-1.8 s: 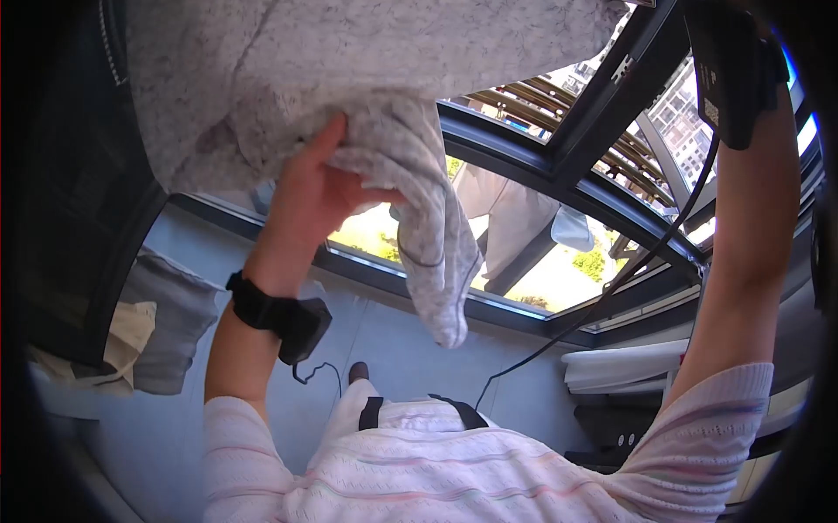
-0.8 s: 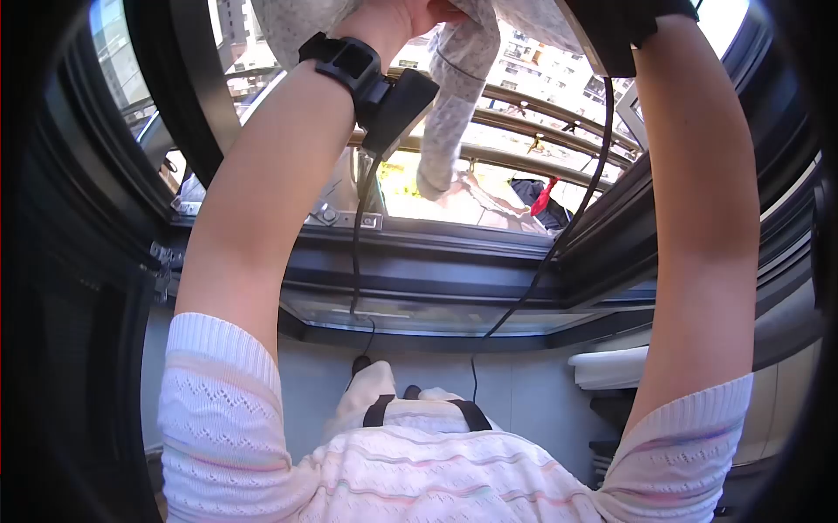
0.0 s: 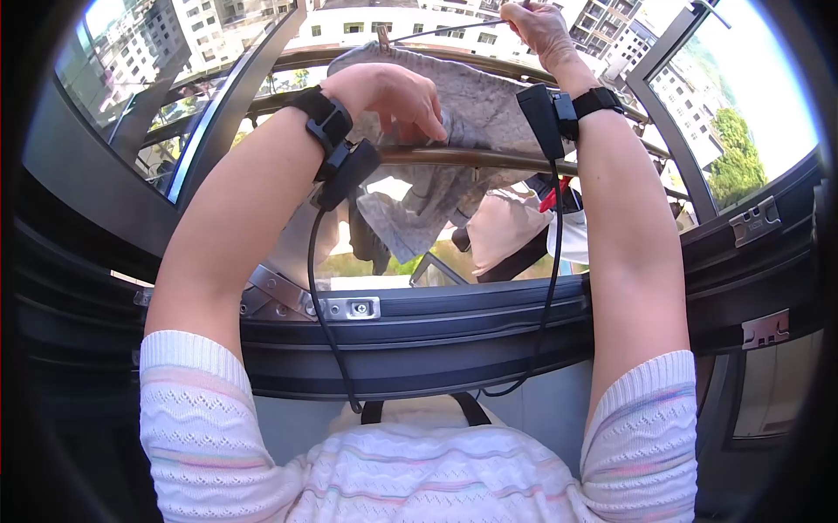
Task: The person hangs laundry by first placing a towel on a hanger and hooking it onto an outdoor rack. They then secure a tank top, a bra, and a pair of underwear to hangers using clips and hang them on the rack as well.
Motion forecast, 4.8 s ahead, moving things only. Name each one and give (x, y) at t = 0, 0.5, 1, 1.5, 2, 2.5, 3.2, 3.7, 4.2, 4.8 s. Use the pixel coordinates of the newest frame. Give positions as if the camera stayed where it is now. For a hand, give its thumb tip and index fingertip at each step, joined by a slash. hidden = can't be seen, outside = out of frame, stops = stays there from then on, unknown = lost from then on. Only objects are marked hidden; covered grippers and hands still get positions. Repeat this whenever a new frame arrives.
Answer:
light gray speckled cloth: (452, 144) (434, 182) (444, 170) (380, 185) (404, 193) (406, 210) (416, 214) (437, 218) (413, 207) (396, 203)
thin gray hanger: (445, 29) (450, 108) (433, 97) (385, 112) (364, 112) (410, 128) (439, 142) (477, 159) (417, 142) (396, 147)
left hand: (441, 136)/(431, 129) (478, 60)/(468, 44) (465, 101)/(449, 109) (433, 117)/(423, 124) (429, 128)/(422, 133) (423, 90)/(419, 84) (372, 107)/(375, 105) (364, 122)/(362, 118) (363, 132)/(361, 128) (361, 137)/(358, 134)
right hand: (502, 8)/(503, 18) (471, 118)/(485, 129) (468, 125)/(481, 127) (426, 208)/(434, 199) (426, 163)/(437, 155) (461, 152)/(461, 159) (487, 155)/(485, 156) (509, 160)/(512, 167) (469, 161)/(471, 160) (456, 142)/(455, 152)

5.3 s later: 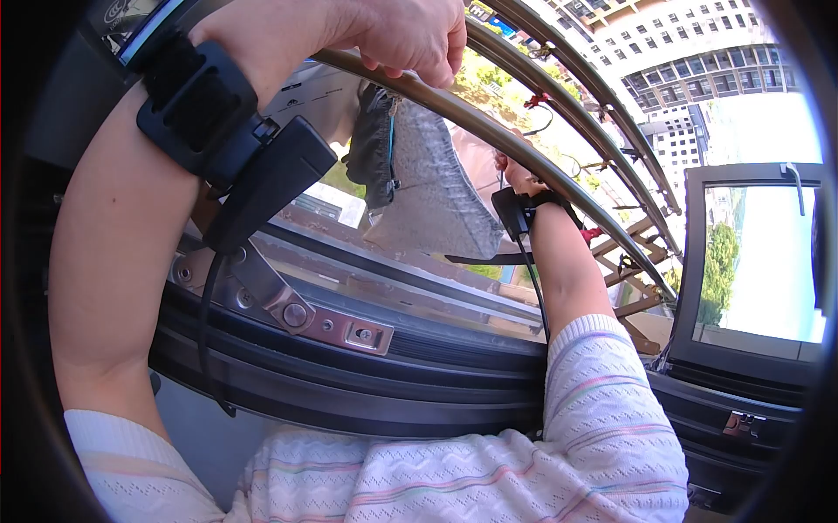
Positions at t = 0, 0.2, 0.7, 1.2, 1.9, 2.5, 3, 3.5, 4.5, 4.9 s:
light gray speckled cloth: (432, 183) (436, 186) (431, 184) (422, 160) stops
thin gray hanger: (513, 139) (511, 140) (515, 137) (406, 37) stops
left hand: (448, 85)/(444, 84) (452, 89)/(442, 80) (444, 85)/(435, 80) (444, 85)/(435, 78) (481, 59)/(470, 47) outside (221, 459)/(217, 449) (198, 428)/(197, 420) (195, 391)/(196, 382) (184, 373)/(187, 366)
right hand: (504, 129)/(501, 138) (502, 133)/(495, 143) (489, 147)/(485, 160) (478, 160)/(483, 148) (383, 182)/(380, 169) (369, 71)/(376, 51) (512, 65)/(489, 39) (514, 51)/(512, 45) (494, 37)/(476, 21) (517, 47)/(490, 25)

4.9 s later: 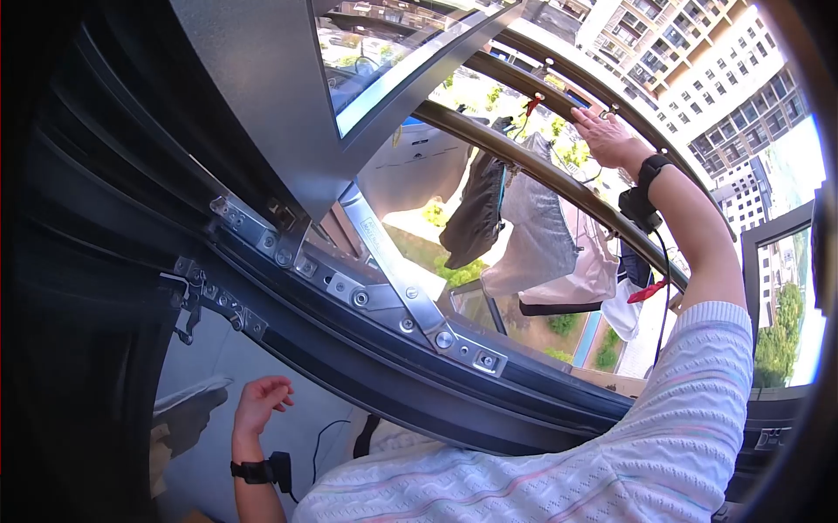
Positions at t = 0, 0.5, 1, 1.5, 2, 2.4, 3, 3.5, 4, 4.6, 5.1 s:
left hand: (284, 389)/(289, 384) (280, 400)/(285, 395) (276, 445)/(279, 438) (241, 508)/(243, 501) outside outside unknown
right hand: (599, 144)/(578, 124) (588, 134)/(576, 120) (567, 130)/(565, 107) (340, 360)/(317, 328) (315, 487)/(307, 479) (258, 511)/(255, 504) outside/(180, 520) unknown

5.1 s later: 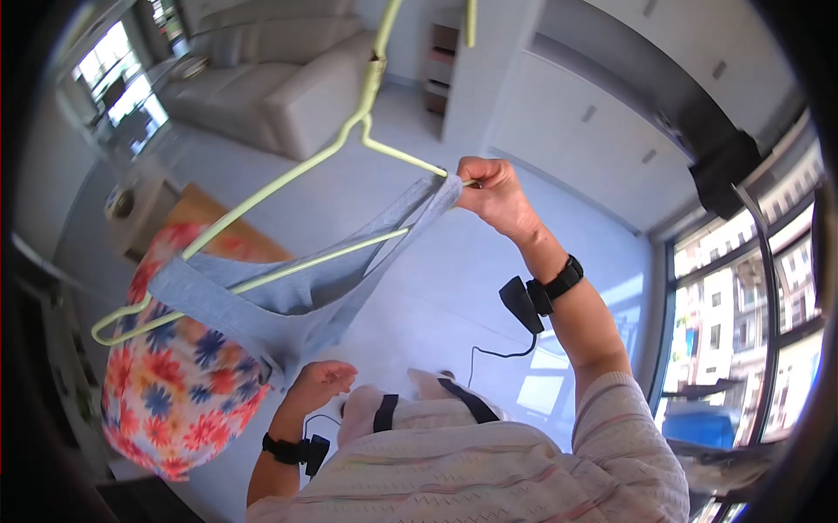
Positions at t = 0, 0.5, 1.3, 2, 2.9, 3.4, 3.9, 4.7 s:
gray tank top: (299, 314) (510, 236) (583, 195) (581, 155) (585, 138) (593, 137) (610, 146) (604, 141)
light green hanger: (334, 203) (550, 198) (620, 142) (614, 111) (611, 107) (615, 101) stops
metal clip: hidden hidden hidden hidden hidden (662, 116) (635, 88) (637, 86)
left hand: (352, 381)/(356, 377) (528, 193)/(531, 178) (625, 139)/(627, 143) (623, 98)/(619, 91) (621, 90)/(620, 90) (623, 83)/(621, 83) stops
right hand: (443, 196)/(462, 197) (614, 206)/(623, 206) (629, 173)/(626, 175) (643, 137)/(641, 135) (659, 124)/(659, 125) (660, 114)/(659, 117) (635, 87)/(634, 85) (640, 89)/(639, 86)

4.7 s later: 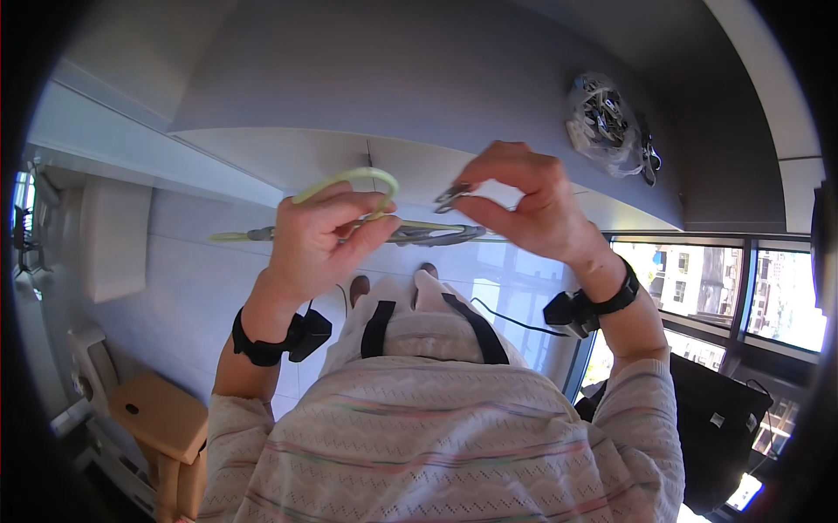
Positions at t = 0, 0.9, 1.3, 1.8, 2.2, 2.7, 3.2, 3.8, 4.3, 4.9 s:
gray tank top: (412, 235) (438, 212) (446, 212) (468, 220) (452, 216) (339, 224) (358, 255) (338, 272) (423, 350) (495, 509)
light green hanger: (354, 228) (405, 211) (416, 223) (432, 228) (426, 227) (396, 245) (427, 275) (401, 290) (401, 323) (507, 499)
metal clip: (452, 197) (495, 213) (497, 220) (509, 223) (510, 228) hidden hidden hidden hidden outside
metal clip: hidden hidden hidden hidden (621, 126) (561, 113) (382, 215) (369, 265) (323, 263) (521, 495)
left hand: (391, 225)/(387, 210) (396, 211)/(399, 202) (406, 225)/(400, 216) (423, 234)/(418, 221) (423, 235)/(422, 224) (452, 265)/(448, 252) (480, 327)/(469, 314) (447, 364)/(434, 349) (410, 343)/(412, 338) (516, 511)/(516, 508)
right hand: (463, 209)/(460, 193) (551, 182)/(548, 163) (623, 132)/(621, 130) (618, 132)/(618, 130) (622, 135)/(621, 134) (575, 122)/(571, 102) (401, 201)/(392, 193) (335, 252)/(339, 229) (447, 376)/(451, 353) (488, 514)/(495, 508)

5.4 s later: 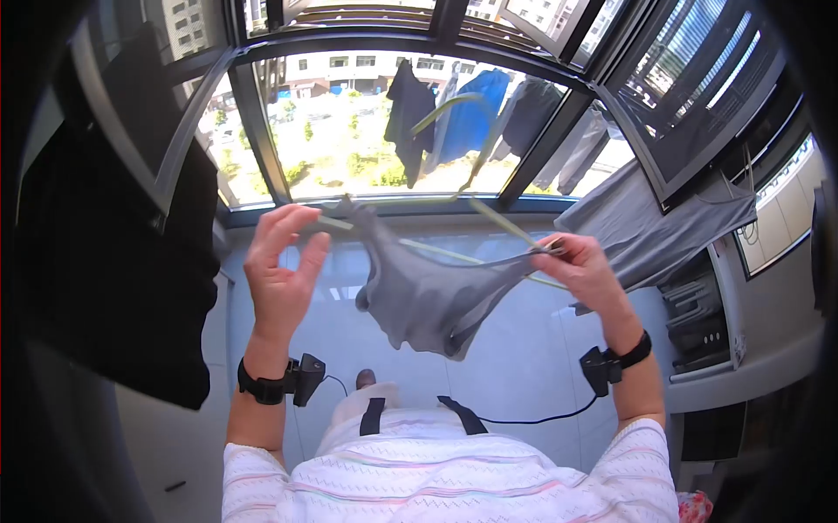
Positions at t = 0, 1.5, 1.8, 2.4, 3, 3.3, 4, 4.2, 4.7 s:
gray tank top: (426, 298) (519, 16) (499, 40) (502, 52) (503, 59) (499, 58) (481, 66) (476, 68) (484, 88)
light green hanger: (452, 229) (527, 0) (488, 15) (492, 33) (494, 41) (496, 42) (490, 57) (483, 62) (493, 73)
metal clip: (554, 248) hidden (512, 19) (511, 33) (511, 42) (511, 50) (497, 69) (483, 74) (480, 75)
left hand: (332, 244)/(322, 216) (510, 20)/(506, 21) (495, 31)/(489, 34) (496, 28)/(492, 42) (495, 38)/(495, 46) (498, 36)/(500, 40) (494, 55)/(495, 60) (492, 63)/(491, 67) (496, 68)/(498, 71)
right hand: (536, 262)/(532, 256) outside (508, 24)/(511, 24) (510, 35)/(513, 36) (514, 43)/(514, 44) (523, 44)/(518, 42) (524, 49)/(523, 51) stops

